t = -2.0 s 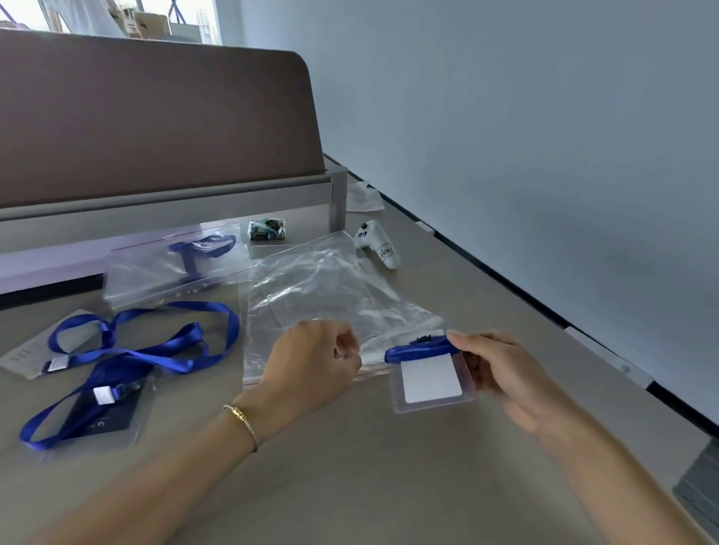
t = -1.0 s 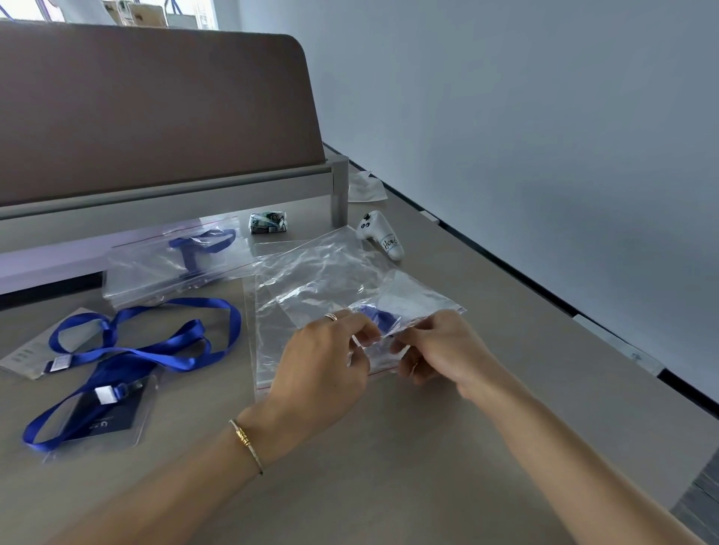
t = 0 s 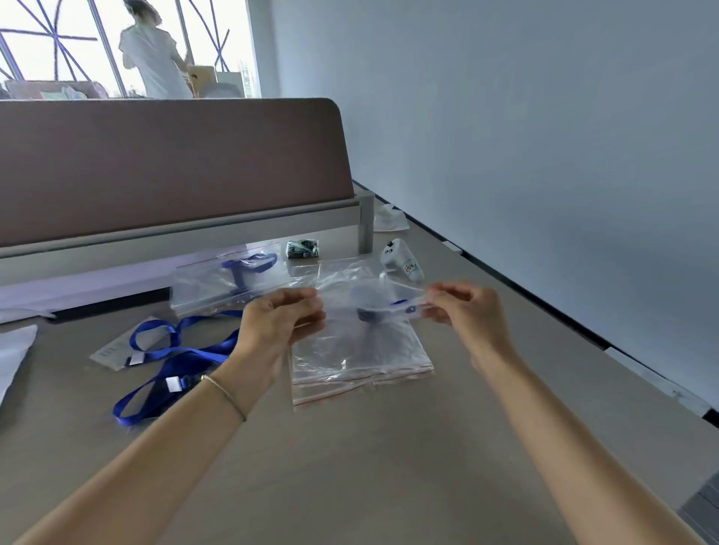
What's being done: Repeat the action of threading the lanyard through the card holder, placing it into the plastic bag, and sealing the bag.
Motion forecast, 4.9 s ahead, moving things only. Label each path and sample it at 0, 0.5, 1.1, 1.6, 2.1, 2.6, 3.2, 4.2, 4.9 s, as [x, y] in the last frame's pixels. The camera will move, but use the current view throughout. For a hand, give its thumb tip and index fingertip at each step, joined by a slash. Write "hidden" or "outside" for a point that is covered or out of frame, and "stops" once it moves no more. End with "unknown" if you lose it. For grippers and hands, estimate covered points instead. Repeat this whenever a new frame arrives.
white card holder with blue lanyard: [373, 316] [331, 308] [352, 427] [364, 407] [376, 412] [372, 436] [364, 431] [366, 427] [363, 420]
clear zip plastic bag: [362, 306] [341, 263] [356, 329] [363, 360] [361, 351] [366, 375] [367, 378] [363, 363] [358, 363]
left hand: [320, 304]/[317, 296] [247, 226]/[263, 194] [217, 227]/[251, 182] [335, 322]/[355, 315] [361, 380]/[364, 374] [361, 362]/[365, 362] [345, 327]/[357, 326] [305, 285]/[311, 283] [312, 292]/[310, 277]
right hand: [430, 299]/[426, 294] [445, 189]/[422, 199] [468, 180]/[438, 183] [391, 319]/[380, 321] [384, 381]/[375, 375] [382, 368]/[381, 367] [369, 330]/[365, 326] [351, 294]/[340, 269] [319, 297]/[316, 289]

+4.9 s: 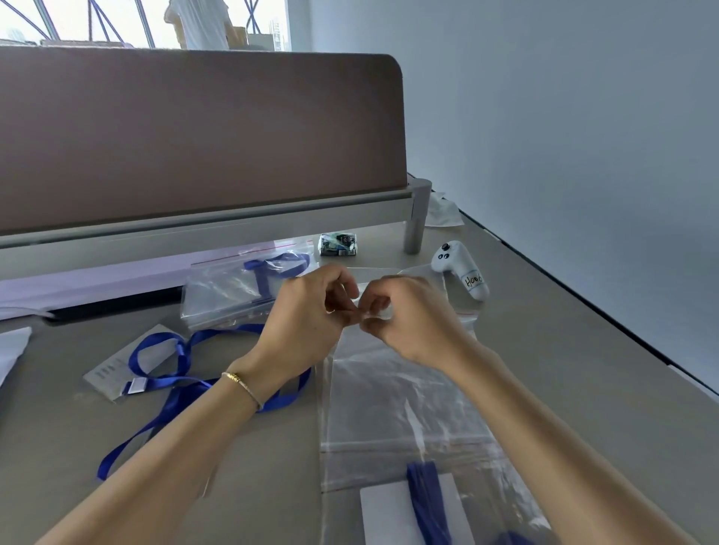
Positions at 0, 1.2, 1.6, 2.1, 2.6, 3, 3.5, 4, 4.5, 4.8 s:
clear zip plastic bag: [413, 421] [420, 424] [420, 421] [420, 423] [420, 424] [420, 425] [419, 421] [412, 419] [398, 409] [399, 408]
left hand: [356, 316]/[355, 300] [358, 311]/[357, 308] [351, 311]/[349, 307] [356, 312]/[361, 311] [354, 311]/[358, 311] [357, 312]/[362, 311] [358, 309]/[357, 305] [341, 304]/[342, 305] [312, 294]/[314, 296] [310, 296]/[312, 296]
right hand: [364, 323]/[360, 313] [371, 317]/[374, 317] [373, 311]/[380, 309] [365, 312]/[361, 309] [366, 311]/[367, 310] [370, 309]/[366, 311] [378, 310]/[375, 312] [380, 303]/[385, 301] [438, 297]/[443, 295] [437, 281]/[435, 284]

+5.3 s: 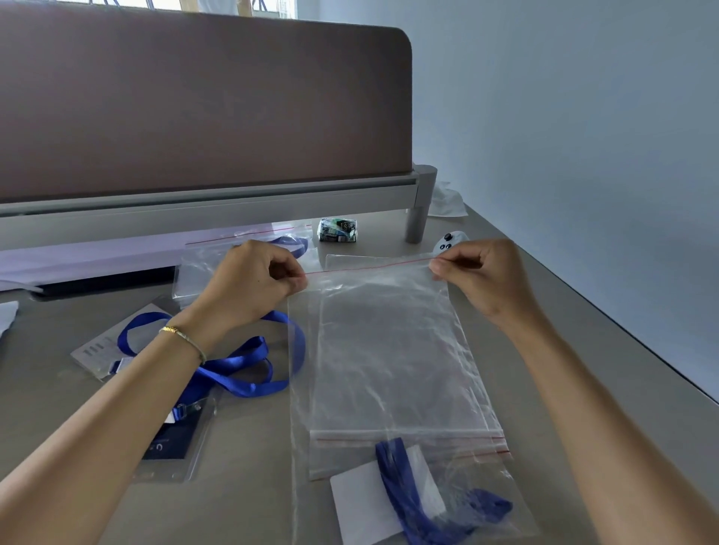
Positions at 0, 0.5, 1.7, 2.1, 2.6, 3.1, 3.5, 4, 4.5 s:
white card holder with blue lanyard: [399, 493] [384, 472] stops
left hand: [303, 285]/[307, 277] [408, 276]/[406, 268] [391, 278]/[396, 274] [380, 283]/[395, 281] [372, 282]/[390, 280] [389, 279]/[394, 275] [391, 284]/[398, 280] stops
right hand: [434, 265]/[432, 271] [408, 277]/[406, 270] [403, 280]/[404, 280] [395, 284]/[398, 279] [401, 279]/[405, 278] [415, 276]/[415, 277] [403, 280]/[408, 282] [400, 282]/[399, 285] [407, 282]/[403, 285]

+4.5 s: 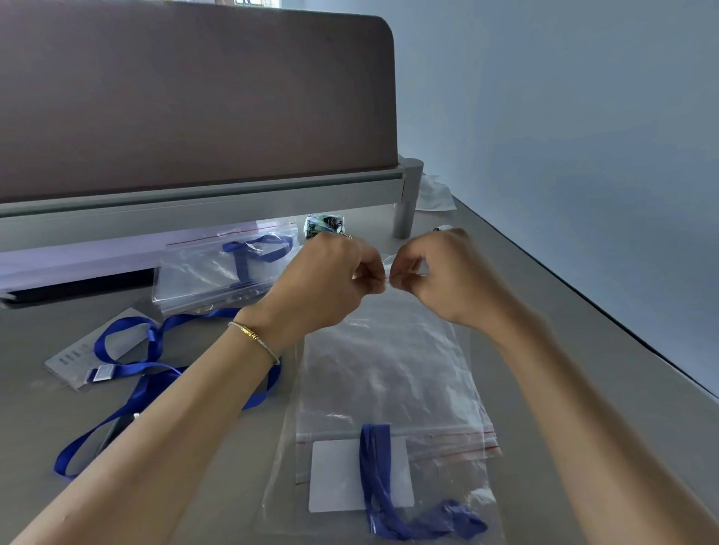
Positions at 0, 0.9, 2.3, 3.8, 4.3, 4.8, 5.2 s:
white card holder with blue lanyard: [373, 478] [373, 475] [375, 479] [397, 425] [430, 405] [436, 430] [428, 371]
clear zip plastic bag: [380, 393] [387, 393] [387, 418] [404, 408] [422, 401] [427, 414] [426, 375]
left hand: [377, 283]/[383, 280] [360, 278]/[362, 276] [360, 353]/[379, 362] [376, 468]/[387, 399] [367, 370]/[382, 358] [413, 454]/[411, 391] [359, 362]/[365, 363]
right hand: [394, 279]/[390, 282] [414, 273]/[416, 275] [407, 376]/[389, 368] [434, 456]/[410, 388] [474, 381]/[463, 381] [503, 461]/[445, 408] [476, 382]/[473, 373]

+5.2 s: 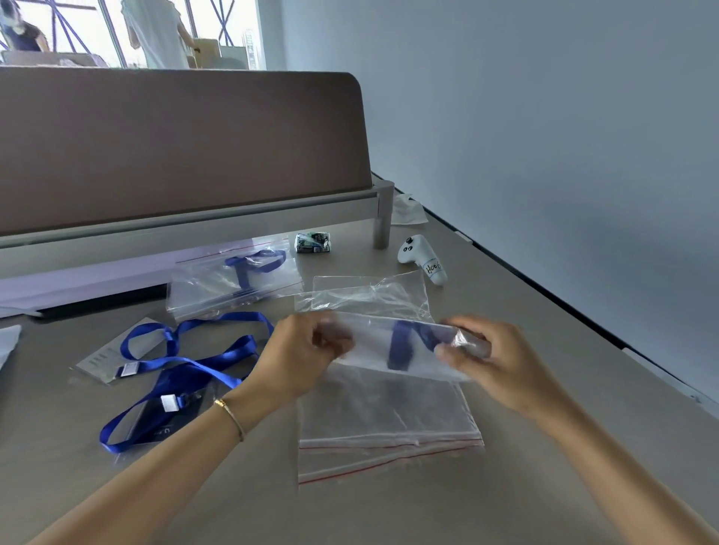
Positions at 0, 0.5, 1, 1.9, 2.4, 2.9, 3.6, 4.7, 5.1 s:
white card holder with blue lanyard: [401, 345] [299, 287] [239, 260] [226, 269] stops
clear zip plastic bag: [399, 347] [297, 289] [243, 266] [230, 275] stops
printed white card holder with blue lanyard: [121, 351] [121, 351] [121, 351] [121, 351] [102, 373] [99, 375] [67, 347] [67, 334] [45, 325]
left hand: [346, 344]/[350, 342] [236, 291]/[220, 273] [196, 280]/[199, 262] [103, 386]/[123, 371] [79, 397]/[86, 352] [97, 406]/[66, 350] [56, 360]/[48, 344] [54, 338]/[56, 313] [38, 330]/[45, 310]
right hand: [437, 348]/[436, 344] [351, 277]/[362, 247] [284, 268]/[272, 249] [224, 308]/[206, 310] [162, 364]/[141, 349] [147, 363]/[128, 354] [156, 345]/[156, 358] [88, 318]/[84, 341] [66, 333]/[61, 357]

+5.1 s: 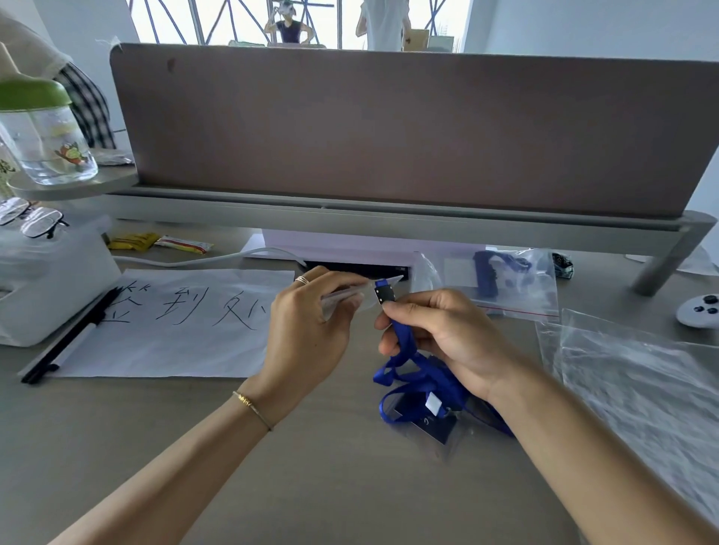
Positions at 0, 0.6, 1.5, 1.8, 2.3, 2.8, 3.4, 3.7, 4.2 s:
printed white card holder with blue lanyard: [362, 292] [363, 302] [350, 285] [345, 266] [329, 240] [368, 374] [351, 323] [323, 280] [327, 253]
left hand: [351, 293]/[364, 278] [358, 306]/[368, 272] [337, 267]/[333, 259] [322, 255]/[327, 246] [301, 237]/[308, 226] [365, 320]/[378, 310] [332, 282]/[337, 277] [302, 257]/[295, 254] [304, 275]/[328, 258]
right hand: [384, 307]/[378, 329] [392, 297]/[375, 325] [380, 321]/[362, 346] [363, 296]/[358, 325] [345, 330]/[367, 366] [387, 327]/[402, 353] [374, 305]/[388, 338] [346, 333]/[362, 370] [368, 336]/[396, 368]

